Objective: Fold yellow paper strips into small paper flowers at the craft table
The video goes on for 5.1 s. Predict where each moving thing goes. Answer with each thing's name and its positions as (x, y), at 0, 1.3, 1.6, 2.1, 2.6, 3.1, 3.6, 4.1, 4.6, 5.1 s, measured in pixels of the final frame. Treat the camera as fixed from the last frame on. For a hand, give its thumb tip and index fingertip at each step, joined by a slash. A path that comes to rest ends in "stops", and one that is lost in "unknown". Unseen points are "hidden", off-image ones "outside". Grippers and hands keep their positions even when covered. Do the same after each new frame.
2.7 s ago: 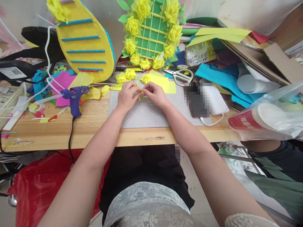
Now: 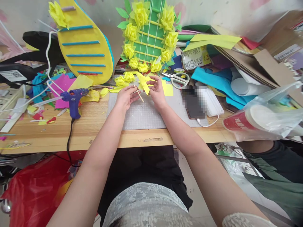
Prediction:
yellow paper strip: (143, 82) (137, 89) (139, 90) (141, 87) (137, 89) (135, 88) stops
left hand: (137, 88)/(136, 87) (135, 87)/(131, 86) (139, 89)/(136, 88) (140, 91)/(138, 88) (135, 88)/(129, 86) (135, 88)/(126, 89) stops
right hand: (142, 85)/(148, 76) (138, 96)/(143, 87) (139, 92)/(144, 91) (142, 94)/(142, 92) (146, 95)/(148, 88) (198, 104)/(191, 98) (201, 101)/(192, 96) (203, 106)/(194, 104) (202, 105)/(193, 99) (204, 107)/(194, 103)

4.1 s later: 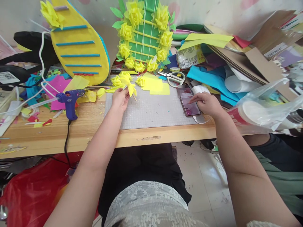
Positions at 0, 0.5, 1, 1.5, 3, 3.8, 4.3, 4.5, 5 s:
yellow paper strip: (131, 88) (130, 87) (130, 87) (129, 87) (130, 82) (133, 85) stops
thin wooden stick: (134, 96) (134, 95) (134, 95) (133, 95) (133, 91) (139, 88) (136, 87) stops
right hand: (199, 104)/(190, 102) (197, 103)/(189, 97) (200, 104)/(190, 101) (198, 105)/(188, 105) (131, 95)/(139, 96) (145, 92)/(148, 85) (207, 108)/(199, 107) (205, 107)/(198, 107) (200, 91)/(193, 86)

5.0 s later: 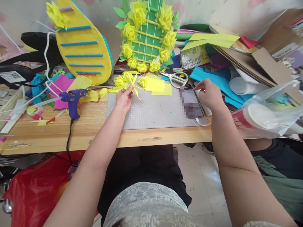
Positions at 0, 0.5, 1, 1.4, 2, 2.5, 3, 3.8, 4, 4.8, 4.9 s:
right hand: (203, 93)/(196, 87) (200, 94)/(192, 88) (207, 98)/(198, 94) (210, 103)/(201, 101) (137, 94)/(143, 84) (131, 90)/(139, 84) (133, 87)/(140, 83) (131, 91)/(142, 90) (134, 92)/(141, 90) stops

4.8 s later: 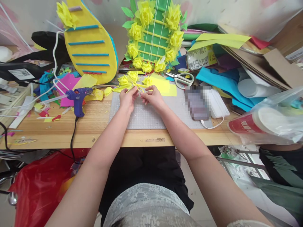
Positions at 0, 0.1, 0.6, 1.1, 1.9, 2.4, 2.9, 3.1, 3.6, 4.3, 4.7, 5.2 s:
yellow paper strip: (136, 85) (136, 85) (136, 85) (135, 86) (135, 86) (141, 96) (140, 97) (140, 96) (140, 95) (140, 88) stops
thin wooden stick: (141, 91) (141, 91) (140, 92) (140, 91) (146, 91) (147, 98) hidden hidden hidden hidden hidden hidden
left hand: (136, 87)/(127, 89) (135, 87)/(126, 89) (136, 85)/(126, 89) (135, 87)/(126, 89) (131, 81)/(123, 84) (139, 95)/(138, 94) (140, 95)/(139, 95) (140, 94)/(139, 94) (138, 94)/(137, 94) (142, 92)/(139, 94) (138, 92)/(139, 92) (139, 92)/(139, 93)
right hand: (139, 93)/(146, 90) (138, 92)/(145, 90) (136, 91)/(146, 89) (136, 93)/(146, 86) (146, 91)/(153, 85) (149, 97)/(152, 94) (143, 93)/(143, 94) (143, 93)/(143, 94) (143, 93)/(143, 94) (145, 89)/(145, 90) (143, 88)/(144, 90) (141, 90)/(142, 92)

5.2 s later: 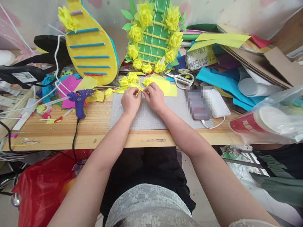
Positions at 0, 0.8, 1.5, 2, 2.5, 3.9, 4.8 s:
yellow paper strip: (139, 88) (139, 88) (144, 90) (153, 87) (145, 88) (145, 86) (147, 90)
left hand: (139, 93)/(139, 93) (135, 91)/(135, 90) (140, 93)/(141, 93) (148, 95)/(143, 90) (141, 92)/(142, 92) (141, 89)/(144, 90) (145, 92)/(145, 89)
right hand: (142, 90)/(143, 93) (143, 97)/(146, 99) (146, 95)/(149, 94) (152, 90)/(156, 92) (148, 93)/(150, 95) (146, 94)/(144, 89) (145, 92)/(145, 90)

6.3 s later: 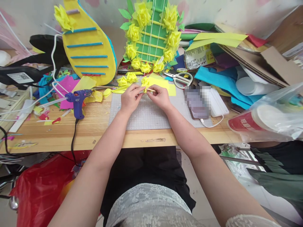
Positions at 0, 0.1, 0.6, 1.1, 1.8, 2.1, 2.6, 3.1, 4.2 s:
left hand: (142, 93)/(145, 88) (141, 92)/(146, 88) (141, 94)/(144, 90) (142, 91)/(142, 90) (141, 92)/(139, 93) (140, 94)/(140, 95) (144, 91)/(140, 90) (143, 92)/(139, 93) (140, 94)/(140, 94)

